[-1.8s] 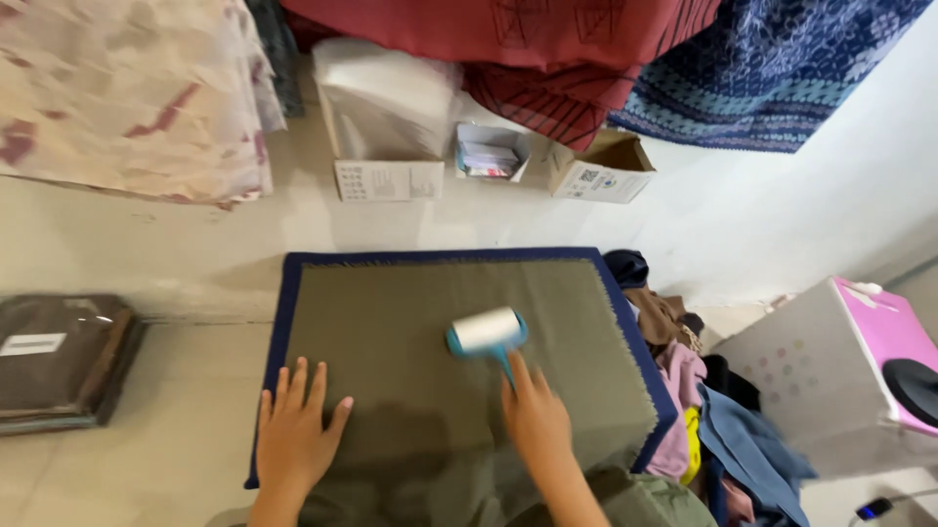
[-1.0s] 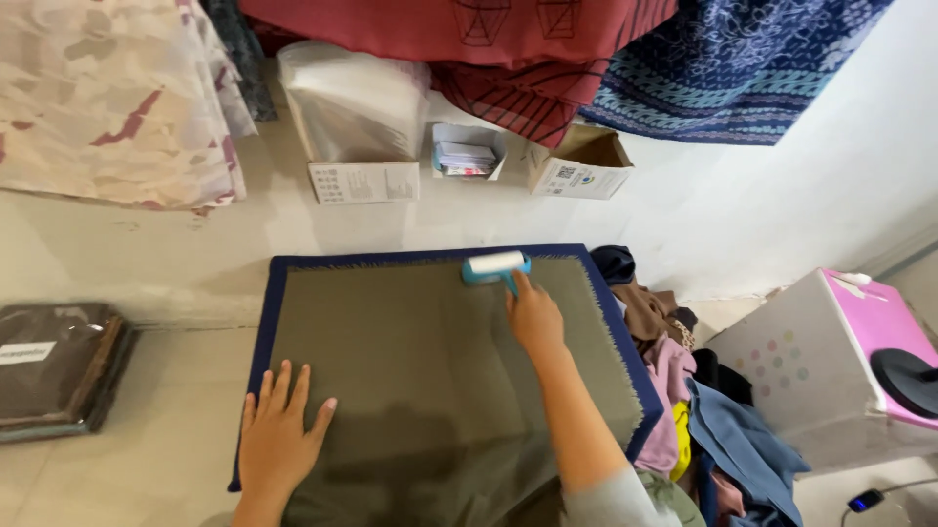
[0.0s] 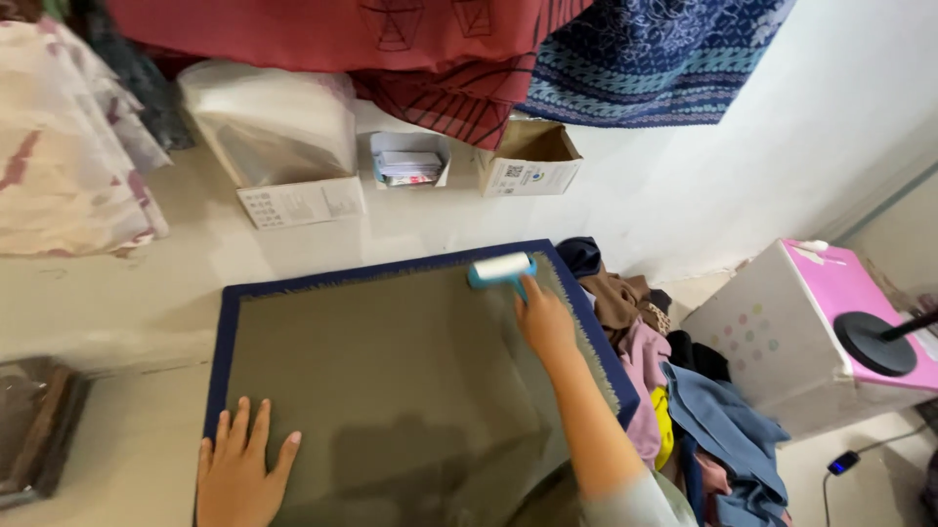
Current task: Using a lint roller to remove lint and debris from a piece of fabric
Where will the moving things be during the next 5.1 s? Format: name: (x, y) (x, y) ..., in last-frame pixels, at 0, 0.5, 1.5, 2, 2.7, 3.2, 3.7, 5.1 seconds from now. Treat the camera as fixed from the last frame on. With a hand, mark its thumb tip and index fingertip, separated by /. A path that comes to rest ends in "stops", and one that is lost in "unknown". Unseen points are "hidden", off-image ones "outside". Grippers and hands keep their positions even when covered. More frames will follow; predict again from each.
teal lint roller: (504, 272) (590, 363) (283, 474) (585, 392) (560, 144) (553, 166) stops
olive green fabric: (403, 389) (403, 389) (403, 389) (403, 389) (403, 389) (416, 401) (421, 437) (422, 375)
left hand: (296, 438)/(265, 402) (296, 442)/(264, 404) (226, 449)/(248, 405) (259, 441)/(272, 409) (209, 470)/(233, 442) (183, 490)/(216, 500) (201, 513)/outside (180, 265)/(183, 269)
right hand: (518, 303)/(523, 281) (611, 412)/(614, 380) (346, 462)/(315, 444) (629, 389)/(602, 365) (589, 198)/(597, 161) (612, 308)/(602, 297) (625, 398)/(618, 403) (592, 210)/(596, 210)

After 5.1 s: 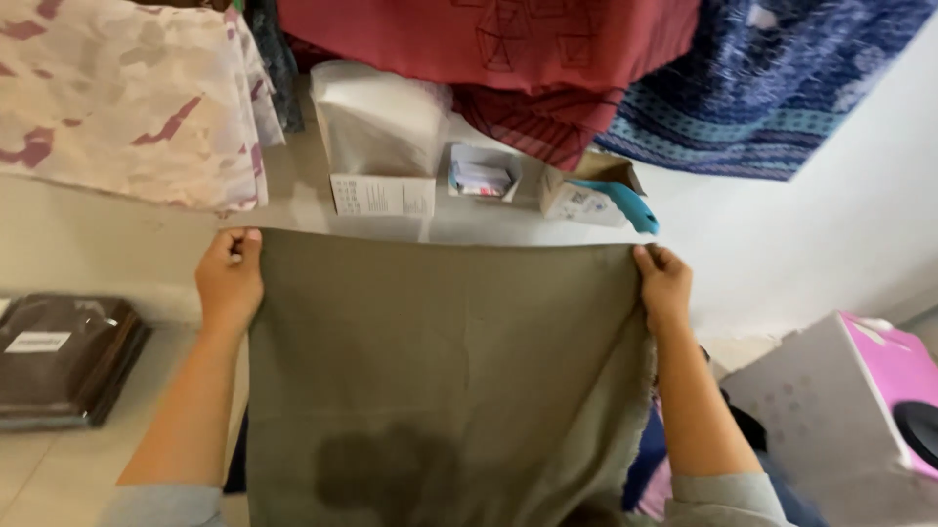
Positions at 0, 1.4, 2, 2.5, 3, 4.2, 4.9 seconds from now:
teal lint roller: (616, 196) (616, 196) (616, 196) (616, 196) (616, 196) (605, 175) (357, 358)
olive green fabric: (447, 381) (446, 369) (428, 411) (429, 434) (443, 380) stops
left hand: (255, 237)/(255, 241) (296, 321)/(284, 298) (229, 450)/(210, 484) (221, 477)/(230, 500) (305, 411)/(294, 386) (255, 382)/(272, 366) (247, 381)/(268, 364)
right hand: (638, 249)/(642, 250) (610, 328)/(619, 321) (607, 447)/(629, 447) (621, 443)/(642, 441) (476, 432)/(479, 403) (631, 195)/(636, 173) (385, 397)/(383, 366)

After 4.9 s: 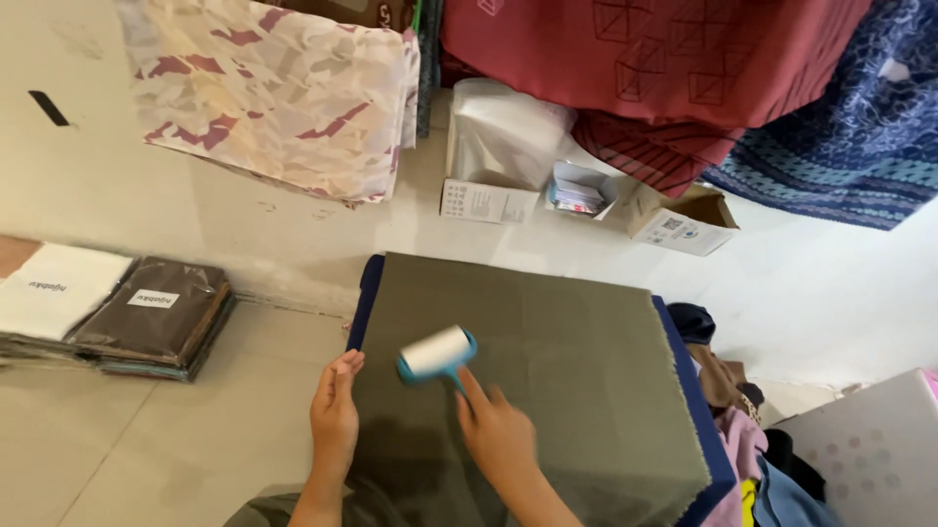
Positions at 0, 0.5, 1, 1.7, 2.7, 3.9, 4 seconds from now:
teal lint roller: (438, 359) (431, 339) (489, 334) hidden hidden (635, 355) (628, 328)
left hand: (341, 367)/(355, 354) (366, 375)/(372, 358) (413, 397)/(394, 362) (412, 400)/(392, 364) (405, 402)/(385, 366) (396, 401)/(379, 363) (396, 400)/(378, 363)
right hand: (459, 399)/(459, 370) (447, 386)/(449, 356) (496, 381)/(505, 351) unknown

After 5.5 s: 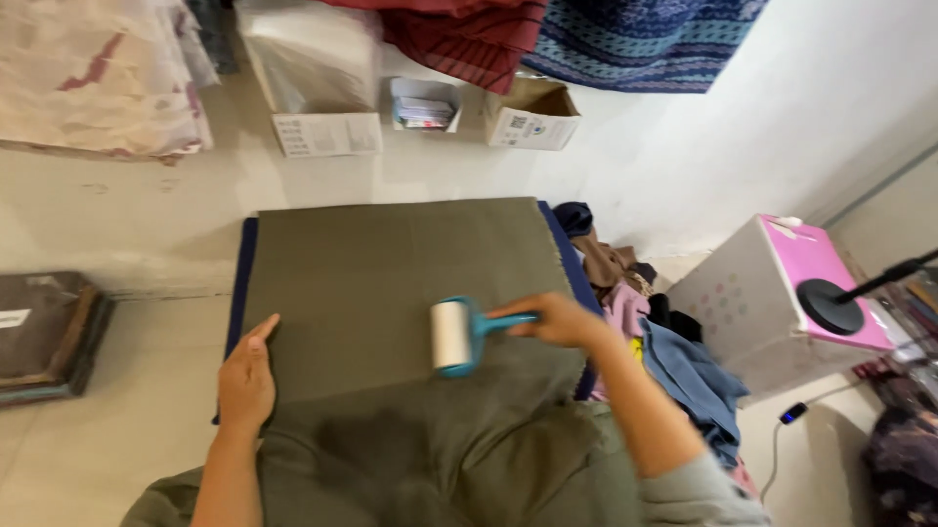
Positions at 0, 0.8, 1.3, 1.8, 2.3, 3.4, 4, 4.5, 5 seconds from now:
teal lint roller: (463, 334) (578, 117) (554, 111) stops
olive green fabric: (410, 322) (410, 322) (413, 320) (412, 358) (426, 372) (421, 303) (414, 293) (412, 307) (412, 307)
left hand: (251, 338)/(277, 317) (203, 361)/(228, 346) (199, 369)/(226, 362) (241, 396)/(240, 444) (261, 425)/(237, 431) (250, 210)/(244, 199) (358, 226)/(355, 203) (277, 249)/(249, 231) (319, 334)/(298, 304)
right hand: (509, 335)/(490, 317) (608, 181)/(616, 143) (602, 217)/(597, 199) (586, 352)/(583, 349) (559, 383)/(566, 365) (561, 199)/(569, 192) (436, 231)/(436, 210) (545, 234)/(559, 212) (547, 305)/(556, 281)

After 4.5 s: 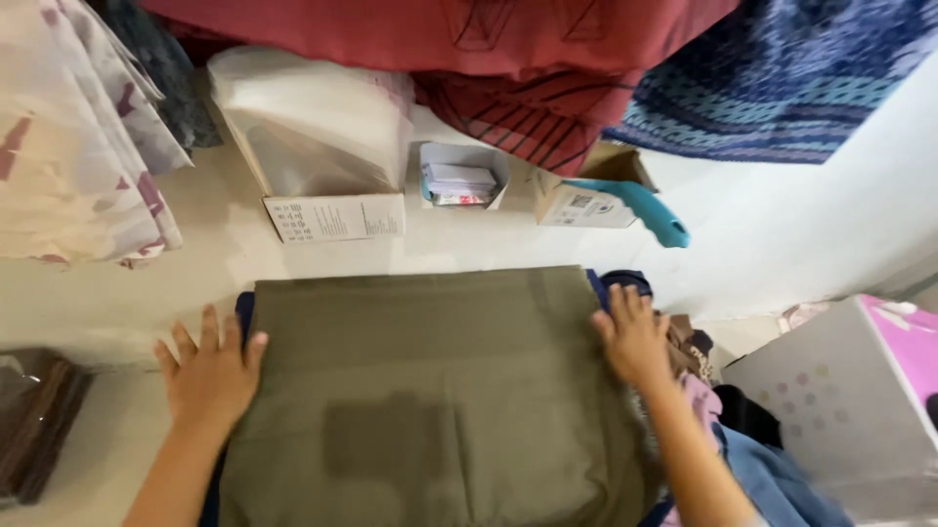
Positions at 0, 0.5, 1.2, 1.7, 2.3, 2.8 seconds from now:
olive green fabric: (432, 398) (432, 398) (438, 418) (443, 442) (424, 426) (424, 426)
left hand: (267, 340)/(236, 314) (309, 468)/(286, 421) outside outside/(196, 521) (284, 415)/(264, 376) (275, 396)/(250, 370)
right hand: (591, 321)/(607, 292) (598, 425)/(607, 387) (639, 471)/(660, 466) (634, 476)/(643, 462) (595, 431)/(603, 388) (638, 221)/(649, 195)

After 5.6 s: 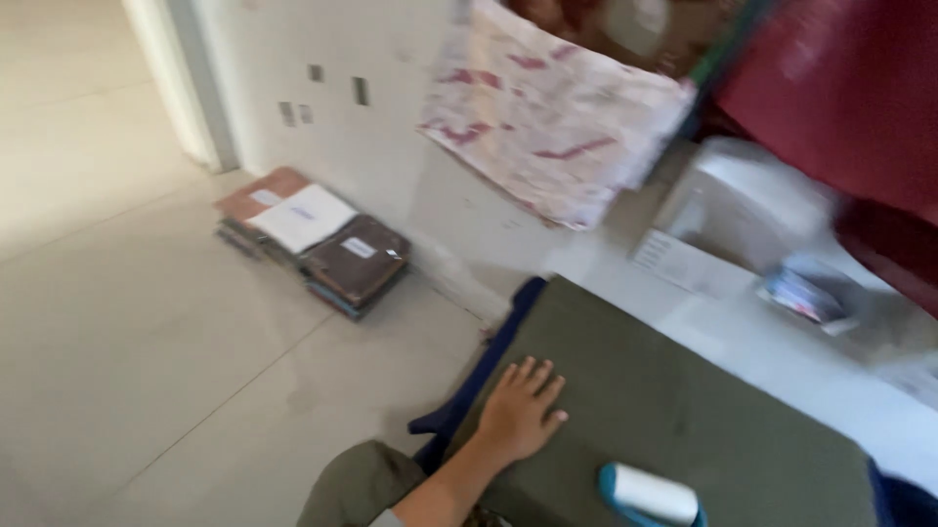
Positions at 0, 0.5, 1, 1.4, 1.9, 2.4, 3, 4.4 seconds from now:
teal lint roller: hidden (688, 418) (693, 525) outside (775, 479) outside outside outside
left hand: (564, 411)/(562, 375) (555, 423)/(555, 386) (548, 424)/(551, 384) (545, 427)/(546, 386) (536, 421)/(536, 383) (536, 422)/(537, 384) (540, 419)/(540, 381) (511, 429)/(517, 397)

